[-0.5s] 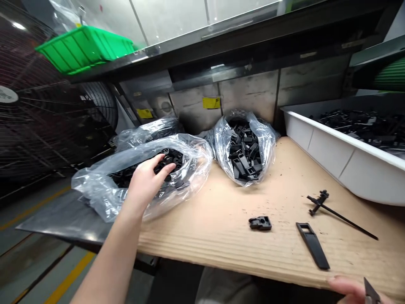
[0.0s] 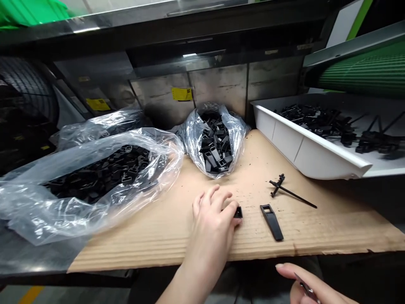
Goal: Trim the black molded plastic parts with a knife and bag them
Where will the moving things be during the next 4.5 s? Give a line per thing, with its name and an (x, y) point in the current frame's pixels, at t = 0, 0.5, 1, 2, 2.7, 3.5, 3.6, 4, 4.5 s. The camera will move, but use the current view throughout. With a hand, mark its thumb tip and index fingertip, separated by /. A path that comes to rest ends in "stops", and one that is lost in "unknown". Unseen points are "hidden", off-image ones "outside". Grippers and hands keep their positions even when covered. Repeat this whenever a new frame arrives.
white utility knife: hidden (275, 248) (293, 245) (302, 268) (343, 253) (317, 270) (314, 261) (292, 244) (289, 247)
black notched plastic part: (235, 212) (260, 238) (262, 243) (260, 238) (306, 220) (274, 241) (273, 239) (261, 234) (262, 239)
left hand: (236, 220)/(243, 212) (268, 247)/(271, 240) (268, 250)/(277, 238) (267, 247)/(268, 233) (264, 241)/(276, 250) (300, 269)/(270, 254) (289, 261)/(267, 250) (263, 240)/(278, 235) (264, 244)/(280, 248)

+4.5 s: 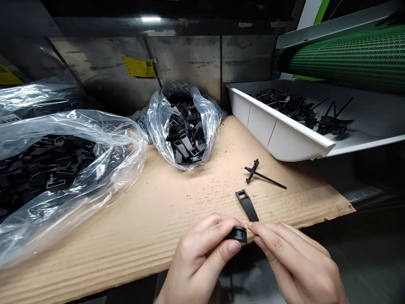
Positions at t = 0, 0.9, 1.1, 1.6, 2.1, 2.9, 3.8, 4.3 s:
white utility knife: (263, 237) (256, 244) (254, 246) (272, 303) (254, 239) (266, 232) (278, 242) (286, 248)
black notched plastic part: (237, 234) (242, 241) (242, 242) (239, 237) (237, 231) (244, 245) (246, 246) (243, 240)
left hand: (238, 239)/(255, 241) (241, 244)/(261, 242) (241, 248)/(259, 242) (239, 243)/(257, 241) (239, 238)/(252, 237) (245, 248)/(262, 248) (238, 245)/(260, 243) (233, 244)/(248, 222)
right hand: (264, 243)/(246, 230) (262, 252)/(243, 253) (258, 250)/(249, 267) outside (259, 250)/(238, 231) (267, 237)/(252, 236) (260, 251)/(267, 285) (256, 248)/(251, 238)

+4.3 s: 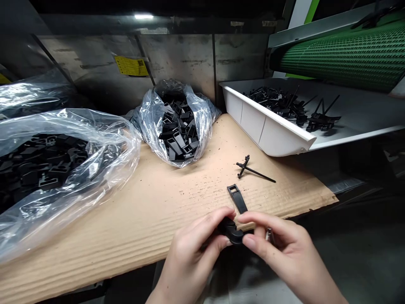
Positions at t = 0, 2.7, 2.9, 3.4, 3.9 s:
white utility knife: (270, 236) (273, 263) (271, 244) (262, 234) (261, 228)
black notched plastic part: (231, 231) (241, 241) (237, 230) (232, 219) (234, 222)
left hand: (223, 235)/(236, 214) (240, 254)/(241, 227) (233, 238)/(236, 220) (224, 229)/(229, 213) (227, 237)/(232, 214)
right hand: (243, 237)/(238, 229) (247, 248)/(243, 233) (245, 236)/(239, 224) (238, 224)/(233, 214) (241, 223)/(232, 216)

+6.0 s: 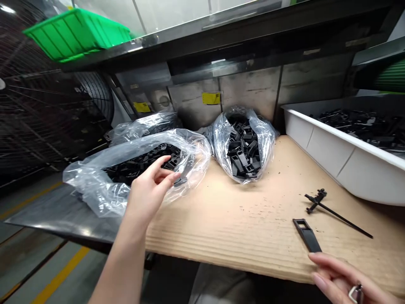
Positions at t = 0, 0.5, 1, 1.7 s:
flat black plastic lever with square hole: (308, 236) (308, 236) (275, 235) (280, 237)
left hand: (183, 175)/(176, 162) (315, 237)/(303, 218) (272, 238)/(278, 241) (275, 239)/(283, 236)

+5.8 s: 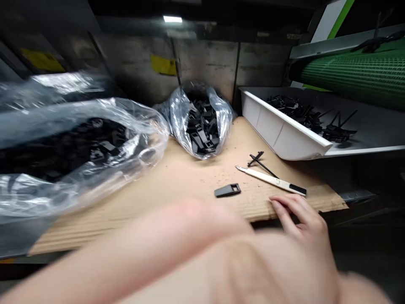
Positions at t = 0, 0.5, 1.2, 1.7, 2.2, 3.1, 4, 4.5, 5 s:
white utility knife: (272, 181) (272, 181) (272, 181) (271, 190) (248, 188) (257, 205) (262, 189) (253, 168) (270, 173)
flat black plastic lever with square hole: (228, 191) (228, 191) (226, 193) (225, 201) (231, 206) (234, 209) (235, 213) (219, 195) (226, 179)
right hand: (277, 205)/(268, 204) (273, 205)/(268, 204) (278, 199)/(270, 196) (262, 188)/(259, 186) (238, 187)/(238, 196) (261, 212)/(249, 203) (267, 194)/(260, 188) (232, 181)/(235, 182) (245, 170)/(253, 185)

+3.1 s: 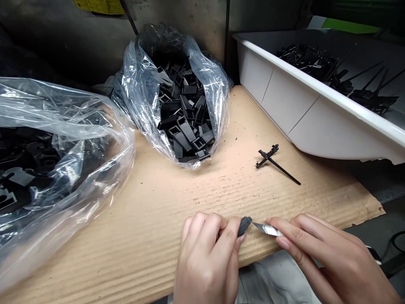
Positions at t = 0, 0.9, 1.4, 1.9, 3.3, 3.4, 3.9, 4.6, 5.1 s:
white utility knife: (278, 232) (283, 207) (285, 205) (317, 217) (312, 223) (308, 221) (280, 217) (278, 243) (286, 251)
flat black plastic lever with square hole: (243, 225) (245, 230) (227, 232) (235, 210) (224, 221) (224, 219) (233, 221) (243, 239) (240, 243)
right hand: (284, 242)/(266, 228) (293, 218)/(278, 202) (252, 234)/(252, 222) (275, 219)/(281, 224) (273, 210)/(260, 205) (270, 209)/(256, 205) (285, 232)/(263, 208) (285, 245)/(269, 243) (291, 258)/(279, 262)

